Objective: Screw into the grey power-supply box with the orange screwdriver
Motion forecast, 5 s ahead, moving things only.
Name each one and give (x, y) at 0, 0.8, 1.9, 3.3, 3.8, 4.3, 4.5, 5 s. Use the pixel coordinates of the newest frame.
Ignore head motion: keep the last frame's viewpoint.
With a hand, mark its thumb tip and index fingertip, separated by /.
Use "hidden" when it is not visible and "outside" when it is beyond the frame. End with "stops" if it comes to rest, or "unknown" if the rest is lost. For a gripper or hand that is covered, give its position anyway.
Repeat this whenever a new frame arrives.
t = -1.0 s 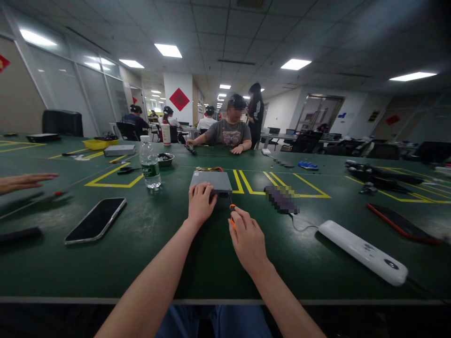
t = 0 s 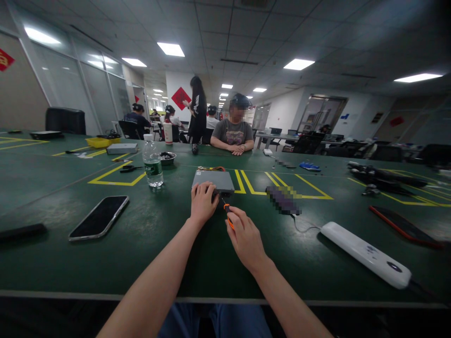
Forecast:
orange and black screwdriver: (228, 213) (225, 211) (222, 218) (218, 218) (219, 217) (220, 220) (223, 217) (227, 215)
right hand: (230, 222)/(226, 216) (222, 226)/(218, 219) (217, 235)/(219, 224) (215, 237)/(210, 224) (218, 240)/(211, 229) (216, 242)/(212, 227) (219, 238)/(219, 224) (224, 234)/(224, 219)

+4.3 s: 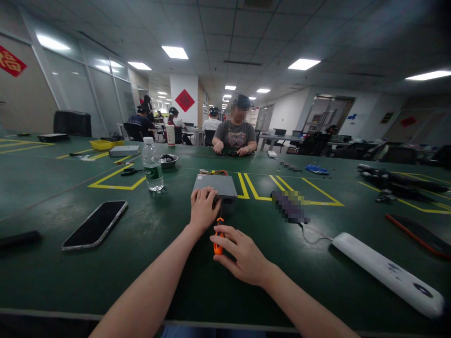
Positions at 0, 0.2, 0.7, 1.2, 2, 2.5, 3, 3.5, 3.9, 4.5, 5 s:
orange and black screwdriver: (220, 230) (223, 227) (228, 225) (224, 228) (224, 225) (222, 227) (224, 225) (225, 224) (225, 224) (224, 222) (229, 220)
right hand: (215, 255)/(211, 238) (218, 252)/(219, 235) (224, 246)/(224, 230) (217, 254)/(219, 236) (219, 251)/(218, 233) (220, 249)/(219, 233) (222, 247)/(221, 233) (223, 245)/(224, 231) (223, 245)/(225, 232) (223, 246)/(220, 230) (229, 248)/(226, 224)

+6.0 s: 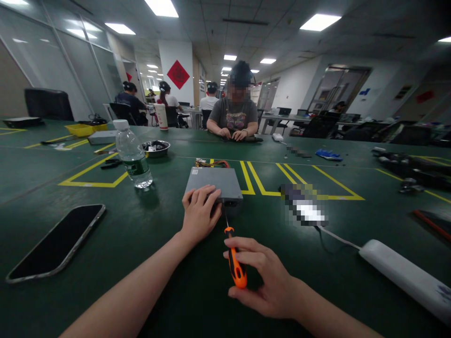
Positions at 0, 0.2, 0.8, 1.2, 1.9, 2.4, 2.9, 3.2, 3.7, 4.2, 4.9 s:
right hand: (236, 293)/(232, 258) (238, 287)/(226, 261) (235, 292)/(230, 263) (236, 293)/(232, 261) (238, 295)/(227, 260) (236, 294)/(226, 262) (236, 292)/(228, 263) (237, 298)/(226, 262) (237, 295)/(226, 262) (235, 295)/(225, 262) (233, 302)/(230, 264)

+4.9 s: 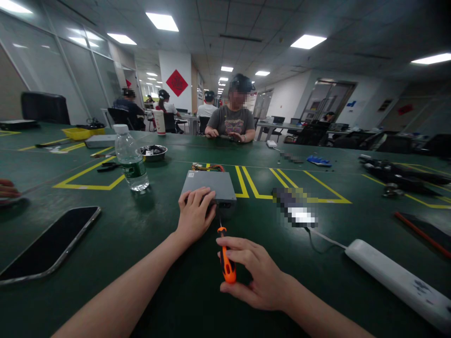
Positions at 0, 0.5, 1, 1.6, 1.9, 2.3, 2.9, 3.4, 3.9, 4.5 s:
orange and black screwdriver: (225, 247) (226, 248) (226, 245) (228, 243) (232, 241) (232, 240) (233, 240) (253, 243) (252, 241) (249, 244)
right hand: (224, 292)/(222, 257) (221, 305)/(221, 257) (226, 291)/(224, 255) (233, 281)/(229, 248) (236, 271)/(232, 249) (234, 271)/(231, 246) (236, 270)/(235, 242) (259, 267)/(256, 246) (256, 263)/(255, 243) (239, 273)/(238, 251)

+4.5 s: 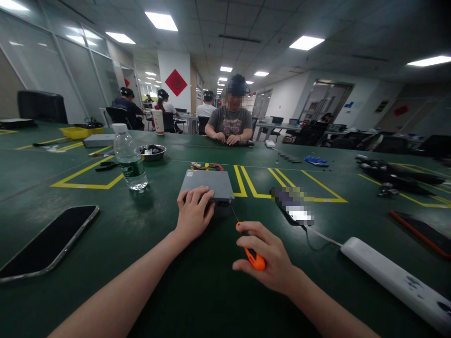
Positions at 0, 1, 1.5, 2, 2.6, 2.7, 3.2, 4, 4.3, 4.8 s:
orange and black screwdriver: (247, 240) (240, 243) (236, 245) (236, 244) (235, 243) (234, 241) (235, 241) (241, 240) (238, 242) (237, 243)
right hand: (236, 268)/(235, 247) (238, 280)/(236, 245) (234, 278)/(234, 254) (235, 280)/(234, 252) (236, 277)/(227, 250) (236, 275)/(226, 251) (237, 274)/(228, 249) (240, 274)/(240, 243) (238, 272)/(235, 249) (234, 277)/(237, 251)

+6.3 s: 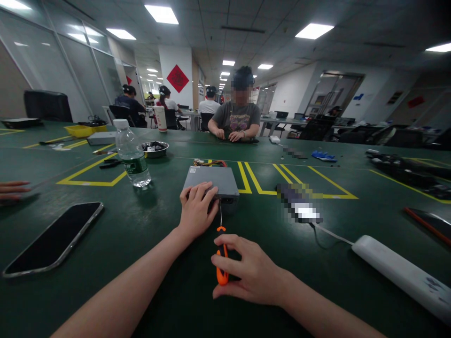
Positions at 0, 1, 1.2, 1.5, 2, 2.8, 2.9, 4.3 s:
right hand: (214, 297)/(215, 261) (227, 286)/(220, 253) (224, 285)/(221, 257) (230, 283)/(220, 252) (228, 283)/(218, 254) (226, 286)/(216, 255) stops

